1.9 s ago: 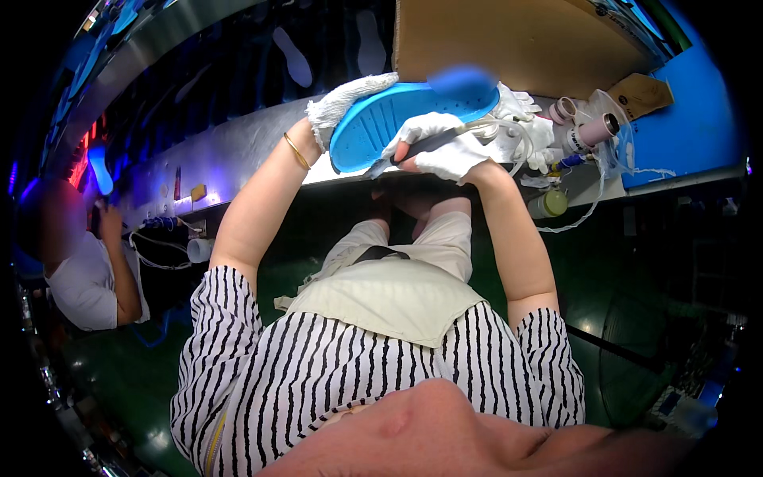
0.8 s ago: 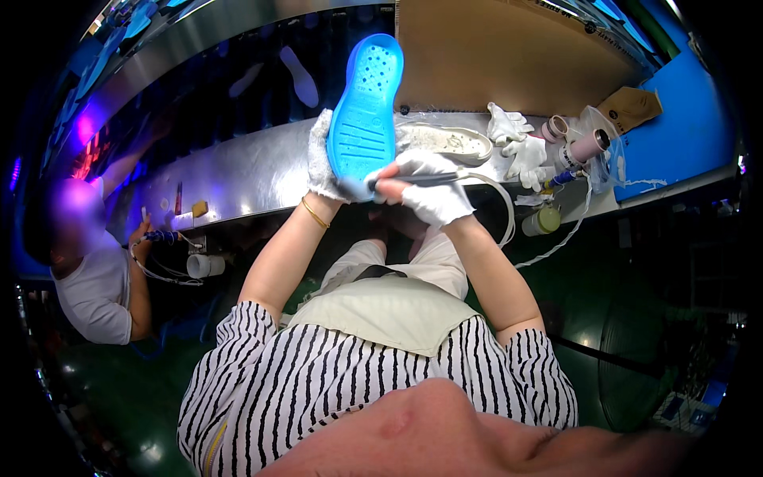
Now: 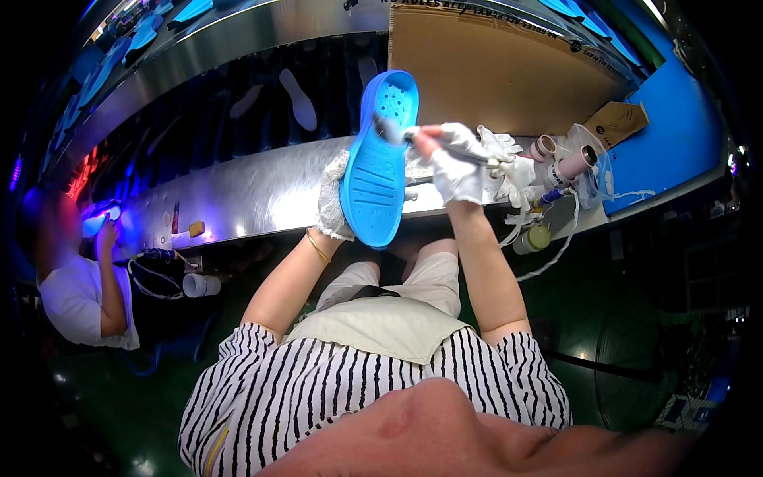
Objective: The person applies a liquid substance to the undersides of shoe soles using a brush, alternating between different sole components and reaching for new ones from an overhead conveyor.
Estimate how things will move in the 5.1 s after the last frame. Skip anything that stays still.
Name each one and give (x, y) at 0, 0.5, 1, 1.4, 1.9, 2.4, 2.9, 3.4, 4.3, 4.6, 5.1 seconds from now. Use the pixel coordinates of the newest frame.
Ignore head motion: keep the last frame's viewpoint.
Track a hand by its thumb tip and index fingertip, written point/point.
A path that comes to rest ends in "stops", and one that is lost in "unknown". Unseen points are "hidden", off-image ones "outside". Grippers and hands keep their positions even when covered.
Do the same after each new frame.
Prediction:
black-handled glue brush with tube: (439, 144) (438, 141) (485, 165) (472, 172) (455, 182) (443, 186) (420, 170) (405, 182) (419, 220) (408, 224) (406, 213)
blue shoe sole: (379, 159) (373, 144) outside outside outside hidden hidden hidden hidden hidden hidden
blue shoe sole: hidden hidden outside outside outside (313, 194) (366, 215) (371, 208) (365, 190) (341, 166) (312, 131)
left hand: (347, 152)/(391, 150) (342, 129)/(374, 130) outside outside outside (256, 63)/(264, 114) (302, 165)/(367, 154) (318, 169)/(367, 159) (322, 174)/(377, 174) (297, 160)/(363, 142) (252, 149)/(341, 98)
right hand: (416, 138)/(419, 133) (418, 142)/(419, 135) (464, 161)/(470, 154) (451, 175)/(457, 163) (432, 184)/(436, 170) (426, 187)/(433, 179) (397, 169)/(408, 157) (383, 184)/(391, 167) (398, 230)/(401, 221) (384, 226)/(387, 215) (386, 220)/(389, 211)

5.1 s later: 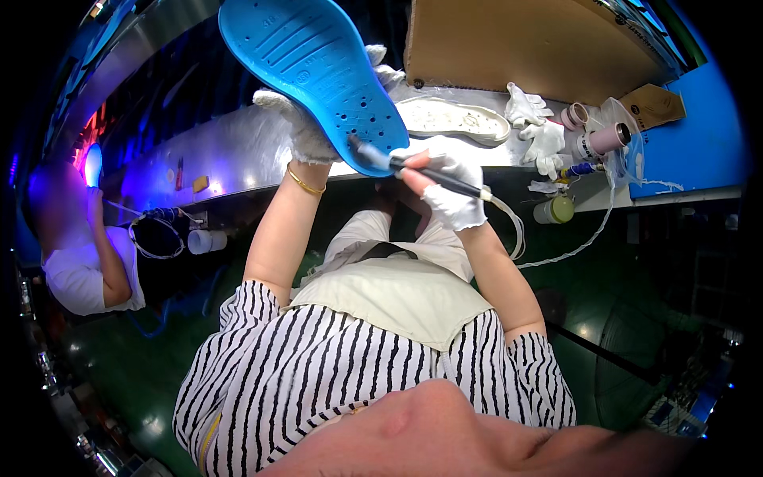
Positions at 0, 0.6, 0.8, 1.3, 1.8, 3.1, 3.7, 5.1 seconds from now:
black-handled glue brush with tube: (427, 173) (421, 170) (411, 167) (422, 144) (457, 123) (413, 180) (454, 137) (436, 148)
blue shoe sole: (320, 78) (390, 90) (383, 96) (374, 101) (303, 60) (367, 128) (390, 100) (394, 61)
left hand: (250, 100)/(355, 41) (334, 86)/(392, 69) (363, 57)/(395, 68) (380, 51)/(391, 63) (264, 55)/(318, 42) (323, 98)/(379, 95) (317, 104)/(393, 87) (329, 46)/(395, 48)
right hand: (404, 180)/(407, 170) (408, 181)/(405, 174) (395, 177)/(392, 169) (405, 156)/(403, 150) (431, 132)/(437, 120) (392, 178)/(394, 167) (436, 139)/(437, 131) (412, 155)/(415, 148)

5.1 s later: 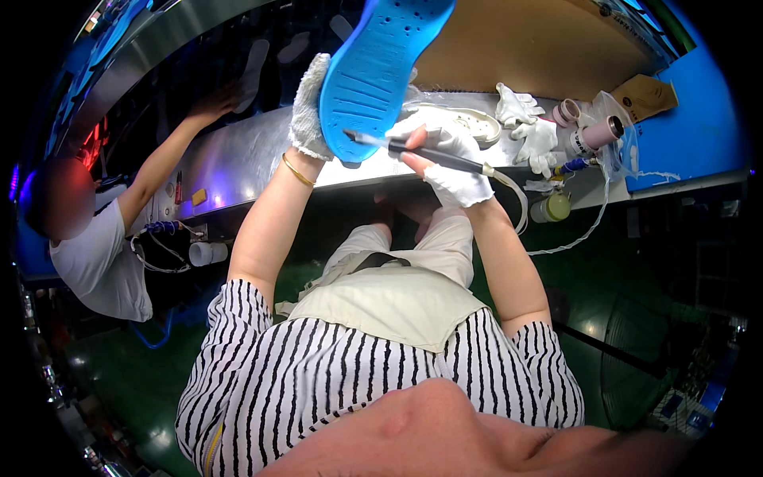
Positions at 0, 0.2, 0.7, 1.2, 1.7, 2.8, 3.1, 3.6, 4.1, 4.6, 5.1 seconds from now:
black-handled glue brush with tube: (423, 153) (413, 156) (414, 150) (432, 142) (475, 134) (444, 103) (455, 90) (516, 121) (465, 116) (459, 121) (451, 136)
blue shoe sole: (379, 69) (382, 67) (387, 70) (417, 108) (410, 110) (383, 100) (383, 70) outside stops
blue shoe sole: hidden hidden hidden hidden hidden hidden hidden outside outside outside (258, 142)
left hand: (315, 58)/(381, 56) (323, 50)/(390, 54) (334, 48)/(391, 58) (394, 72)/(409, 89) (382, 68)/(409, 93) (339, 87)/(395, 93) (337, 50)/(387, 59) outside outside outside (185, 33)/(210, 69)
right hand: (400, 160)/(403, 153) (390, 167)/(392, 157) (396, 163)/(396, 151) (413, 157)/(410, 152) (451, 149)/(448, 140) (422, 103)/(426, 93) (444, 95)/(442, 85) (490, 120)/(499, 109) (445, 122)/(448, 108) (444, 129)/(448, 115) (430, 139)/(435, 128)

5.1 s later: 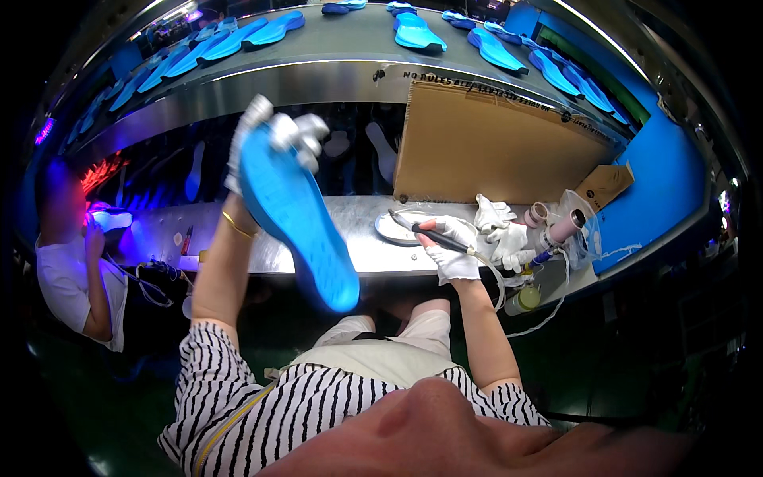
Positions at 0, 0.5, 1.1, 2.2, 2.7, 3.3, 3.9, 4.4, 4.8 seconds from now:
black-handled glue brush with tube: (436, 236) (411, 236) (406, 237) (408, 290) (402, 273) (413, 257) (403, 262) (415, 237) (442, 233)
blue shoe sole: (296, 217) (356, 271) (375, 266) (365, 255) (335, 197) (349, 180) (383, 203) (381, 208) (334, 186)
left hand: (256, 107)/(273, 148) (305, 220)/(359, 216) (329, 225)/(371, 220) (333, 239)/(382, 246) (284, 205)/(358, 171) (302, 194)/(379, 169) (381, 176)/(395, 190) (388, 175)/(393, 193) (323, 166)/(359, 172)
right hand: (419, 238)/(424, 230) (394, 235)/(403, 225) (385, 239)/(394, 226) (393, 292)/(396, 283) (385, 277)/(389, 268) (401, 268)/(405, 261) (389, 271)/(390, 265) (403, 252)/(403, 249) (421, 239)/(430, 227)

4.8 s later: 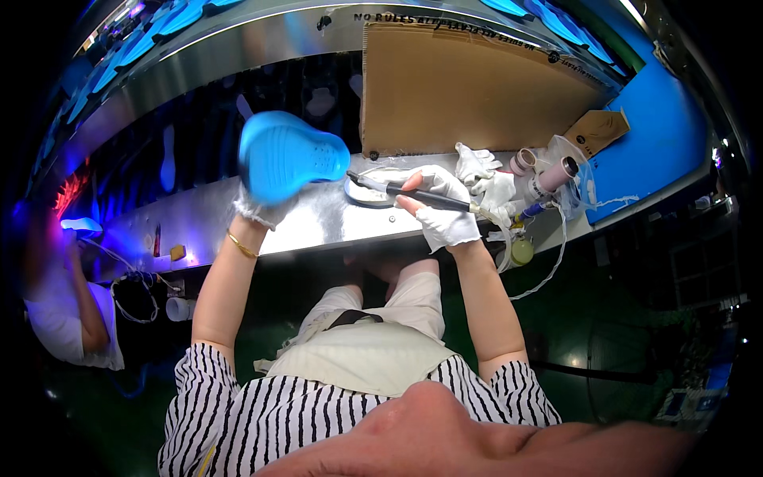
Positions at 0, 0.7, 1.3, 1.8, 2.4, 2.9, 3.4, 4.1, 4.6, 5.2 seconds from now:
black-handled glue brush with tube: (420, 196) (402, 204) (386, 236) (408, 197) (382, 227) (383, 228) (377, 222) (411, 205) (392, 218) (380, 201)
blue shoe sole: (290, 156) (358, 227) (336, 201) (344, 175) (327, 146) (333, 143) (353, 142) (372, 183) (352, 155) (354, 162)
left hand: (275, 135)/(318, 135) (324, 188)/(364, 188) (290, 166)/(344, 161) (282, 177)/(347, 162) (273, 158)/(336, 134) (276, 141)/(346, 127) (299, 128)/(356, 133) (354, 143)/(368, 167) (307, 146)/(360, 146) (313, 160)/(359, 155)
right hand: (396, 204)/(404, 190) (380, 206)/(386, 194) (364, 245)/(366, 233) (388, 201)/(391, 192) (362, 231)/(363, 221) (365, 236)/(364, 228) (368, 231)/(367, 222) (400, 221)/(394, 215) (369, 224)/(369, 218) (366, 203)/(368, 199)

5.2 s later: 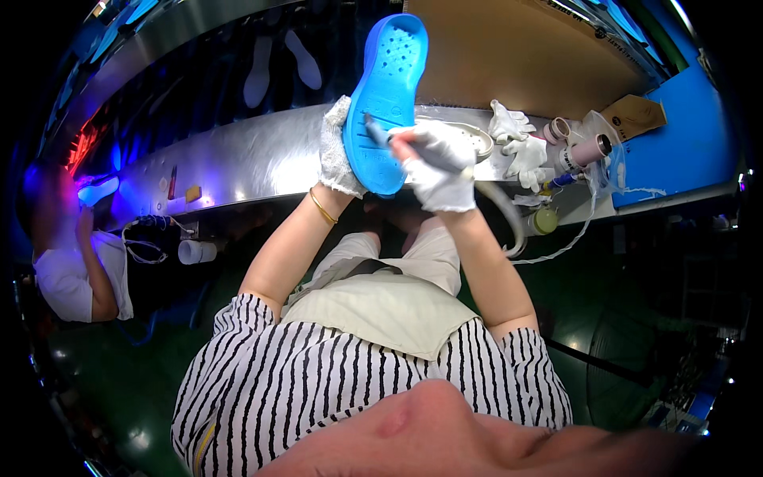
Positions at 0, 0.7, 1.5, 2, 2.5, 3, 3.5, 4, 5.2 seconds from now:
black-handled glue brush with tube: (411, 145) (469, 75) (518, 120) (490, 120) (474, 133) (457, 146) (432, 146) (417, 148) (398, 205)
blue shoe sole: (384, 105) (397, 117) outside outside outside hidden hidden hidden hidden
blue shoe sole: hidden hidden outside outside outside (242, 110) (357, 196) (373, 185) (340, 141)
left hand: (340, 99)/(390, 98) (359, 102)/(412, 108) outside outside outside (141, 31)/(199, 8) (298, 137)/(373, 131) (321, 142)/(368, 129) (282, 136)/(360, 110)
right hand: (397, 146)/(399, 142) (446, 73)/(449, 66) (497, 120)/(505, 105) (471, 122)/(477, 109) (456, 139)/(461, 125) (438, 148)/(446, 134) (408, 146)/(419, 133) (384, 157)/(401, 129) (380, 209)/(387, 196)

